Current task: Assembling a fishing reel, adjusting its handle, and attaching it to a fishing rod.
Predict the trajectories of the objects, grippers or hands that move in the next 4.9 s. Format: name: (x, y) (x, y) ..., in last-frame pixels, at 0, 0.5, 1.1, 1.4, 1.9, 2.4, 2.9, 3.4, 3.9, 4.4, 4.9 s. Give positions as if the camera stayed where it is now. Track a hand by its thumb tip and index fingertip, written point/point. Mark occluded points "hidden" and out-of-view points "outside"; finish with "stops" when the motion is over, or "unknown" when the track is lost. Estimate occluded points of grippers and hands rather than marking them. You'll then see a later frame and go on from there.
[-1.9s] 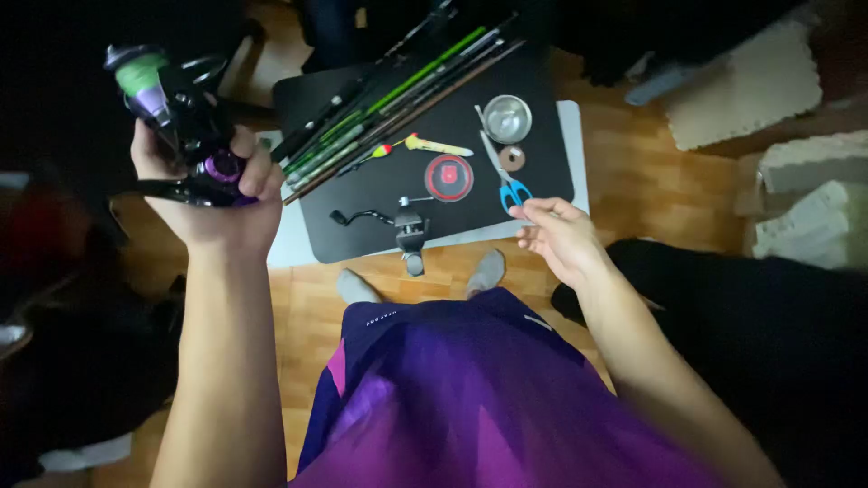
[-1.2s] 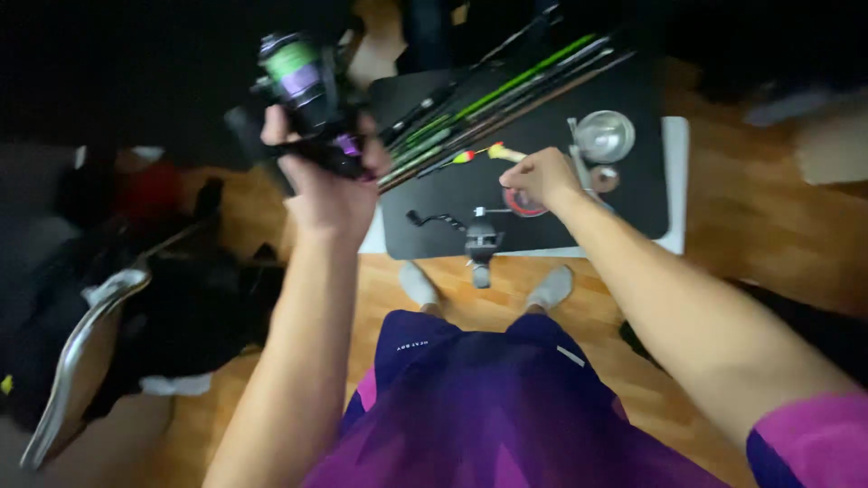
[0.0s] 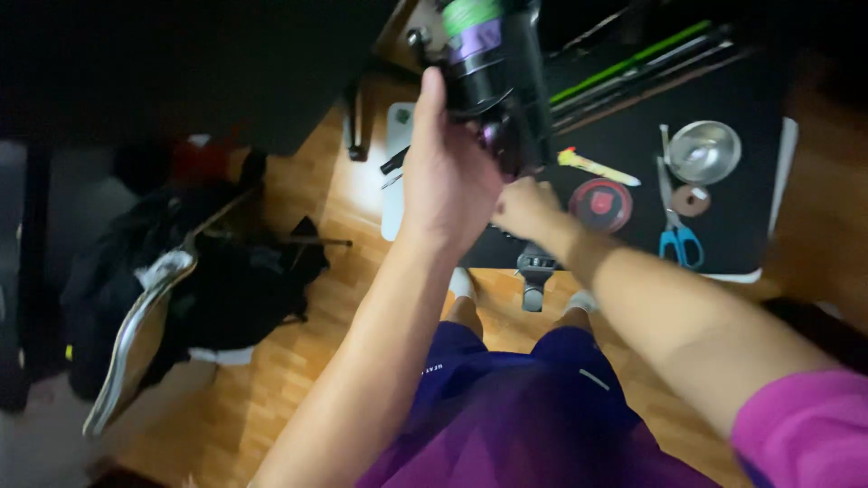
black and purple spinning reel: (488, 81) (526, 64) (553, 81) (564, 56) (639, 4) (686, 29) (827, 166) hidden hidden hidden (594, 152)
left hand: (428, 78)/(483, 62) (471, 69)/(531, 65) (495, 79)/(560, 102) (499, 52)/(577, 51) outside (590, 9)/outside unknown
right hand: (487, 217)/(501, 210) (493, 238)/(485, 213) (489, 237)/(483, 210) (472, 220)/(467, 206) (644, 186)/(641, 163) unknown

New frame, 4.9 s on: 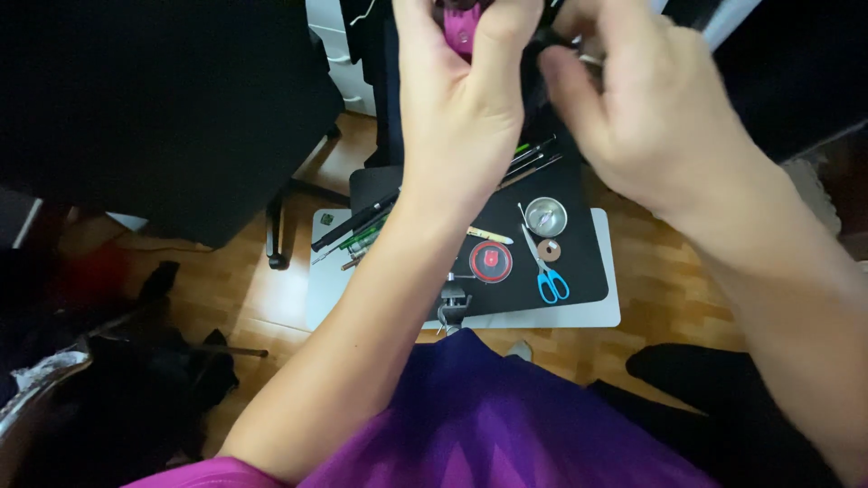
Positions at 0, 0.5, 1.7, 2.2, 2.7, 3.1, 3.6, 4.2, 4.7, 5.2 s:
black and purple spinning reel: (464, 24) (444, 18) (473, 209) (470, 203) (469, 207) (471, 216) (452, 207) (444, 66) (448, 48) (530, 71)
black reel crank handle: (570, 49) (540, 65) (517, 214) (531, 234) (524, 217) (497, 240) (497, 213) (542, 160) (588, 165) (608, 159)
left hand: outside (472, 11)/outside (473, 194)/(491, 202) (466, 187)/(478, 194) (464, 190)/(478, 193) (467, 198)/(490, 212) (456, 201)/(469, 203) (489, 93)/(423, 44) (477, 69)/(439, 39) (577, 138)/(482, 27)
right hand: (560, 61)/(570, 24) (527, 67)/(546, 58) (508, 216)/(497, 216) (515, 212)/(500, 201) (502, 225)/(502, 208) (500, 249)/(492, 236) (482, 220)/(483, 213) (544, 99)/(530, 103) (573, 70)/(563, 85) (609, 65)/(607, 100)

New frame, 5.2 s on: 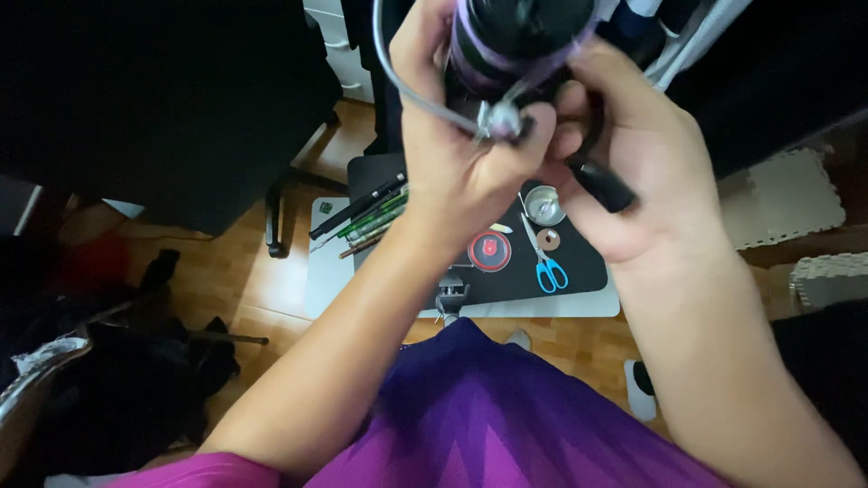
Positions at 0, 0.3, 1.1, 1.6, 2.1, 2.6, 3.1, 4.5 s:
black and purple spinning reel: (509, 54) (449, 29) (465, 50) (454, 37) (452, 36) (486, 53) (473, 56) (451, 52)
black reel crank handle: (591, 146) (581, 99) (524, 71) (582, 42) (627, 39) (548, 98) (547, 44) (577, 47)
left hand: (558, 123)/(458, 10) (478, 32)/outside (440, 29)/(455, 10) (468, 38)/(448, 8) (487, 42)/outside (523, 92)/(435, 1) (462, 25)/(464, 22) (407, 16)/(425, 3)
right hand: (590, 50)/(588, 86) (619, 67)/(556, 36) (565, 90)/(555, 49) (564, 70)/(561, 74) (563, 43)/(598, 42) (575, 85)/(588, 109) (534, 97)/(560, 89) (519, 53)/(536, 36)

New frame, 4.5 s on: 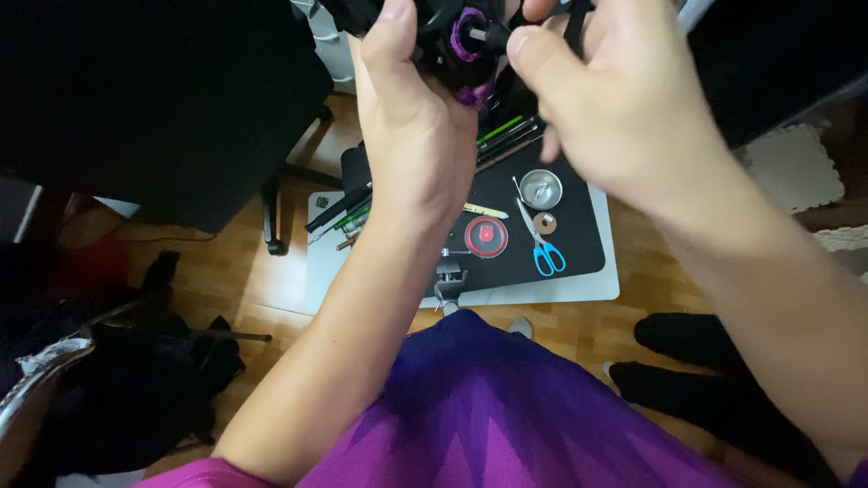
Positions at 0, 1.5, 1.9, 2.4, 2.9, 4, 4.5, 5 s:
black and purple spinning reel: (441, 34) (454, 28) (445, 21) (453, 44) (468, 56) (579, 50) (528, 85) (427, 224)
black reel crank handle: (572, 24) (556, 61) (549, 20) (547, 22) (481, 39) (523, 73) hidden hidden
left hand: outside (502, 70)/outside (454, 23)/outside (431, 34)/(444, 15) (401, 5)/(479, 21) (532, 95)/(512, 4) (490, 161)/(510, 122) (463, 269)/(464, 246)
right hand: (511, 33)/(529, 13) (575, 16)/(544, 38) (571, 13)/(579, 22) (502, 50)/(534, 34) (538, 92)/(544, 52) (619, 62)/(556, 45) (578, 88)/(502, 110) (475, 197)/(483, 238)

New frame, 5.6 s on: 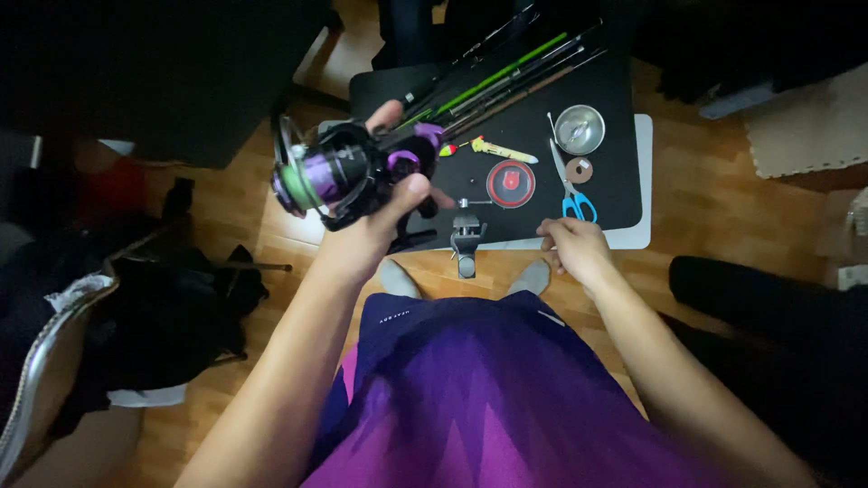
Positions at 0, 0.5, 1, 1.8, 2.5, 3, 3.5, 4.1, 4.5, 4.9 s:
black and purple spinning reel: (350, 169) (305, 133) (337, 92) (339, 94) (374, 116) (363, 88) (388, 88) (383, 68) (378, 78) (377, 70)
black reel crank handle: (414, 210) (383, 171) hidden hidden hidden (419, 164) (450, 161) (442, 155) stops
small black screw cap: (472, 180) (472, 180) hidden hidden (506, 38) (418, 43) (458, 47) (444, 42) (436, 59) (425, 56)
left hand: (432, 188)/(396, 111) (389, 139)/(340, 60) (397, 92)/(371, 43) (401, 104)/(381, 55) (439, 131)/(438, 99) (440, 117)/(449, 107) (469, 107)/(476, 92) (465, 107)/(471, 98) (461, 108)/(463, 91) (459, 99)/(463, 88)
right hand: (546, 223)/(540, 236) (510, 188)/(516, 187) (464, 184)/(475, 178) (459, 145)/(458, 145) (521, 62)/(523, 26) (446, 73)/(448, 29) (479, 69)/(482, 18) (472, 76)/(471, 34) (464, 80)/(463, 34) (456, 78)/(455, 28)

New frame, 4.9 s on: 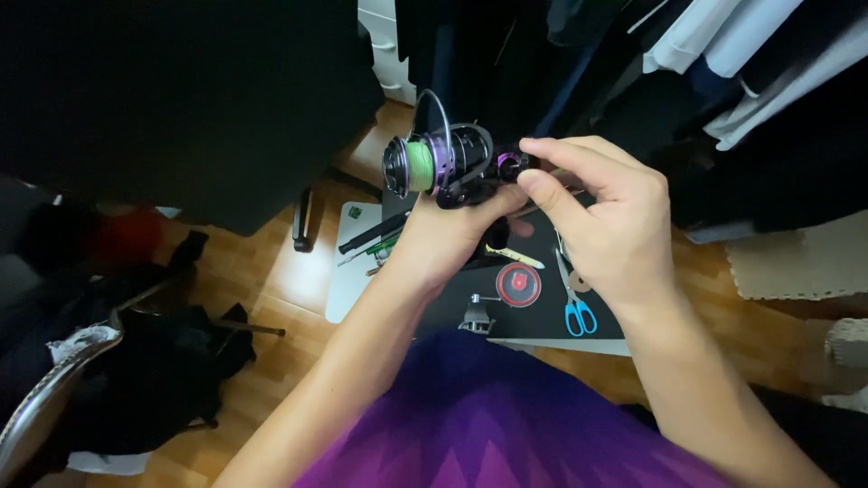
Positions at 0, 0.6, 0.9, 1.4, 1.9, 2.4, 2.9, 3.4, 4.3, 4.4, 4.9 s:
black and purple spinning reel: (454, 163) (460, 163) (452, 164) (452, 166) (456, 169) (455, 166) (460, 163) (467, 166) (479, 172) stops
small black screw cap: (523, 161) (517, 164) (510, 168) (505, 170) (504, 169) (504, 167) (516, 174) (516, 181) (525, 188) (526, 185) (529, 192)
left hand: (523, 191)/(523, 182) (517, 194)/(515, 181) (512, 190)/(511, 185) (519, 195)/(525, 183) (514, 192)/(529, 181) (513, 193)/(528, 181) (516, 196)/(515, 184) (514, 208)/(512, 195) (526, 212)/(527, 198) (529, 213)/(528, 201) (525, 220)/(528, 206)
right hand: (528, 175)/(530, 140) (520, 176)/(524, 150) (517, 181)/(517, 149) (515, 178)/(512, 156) (533, 175)/(531, 160) (534, 179)/(530, 168) (524, 185)/(524, 155) (518, 196)/(524, 168) (528, 202)/(535, 180) (529, 201)/(538, 177) (533, 207)/(536, 180)

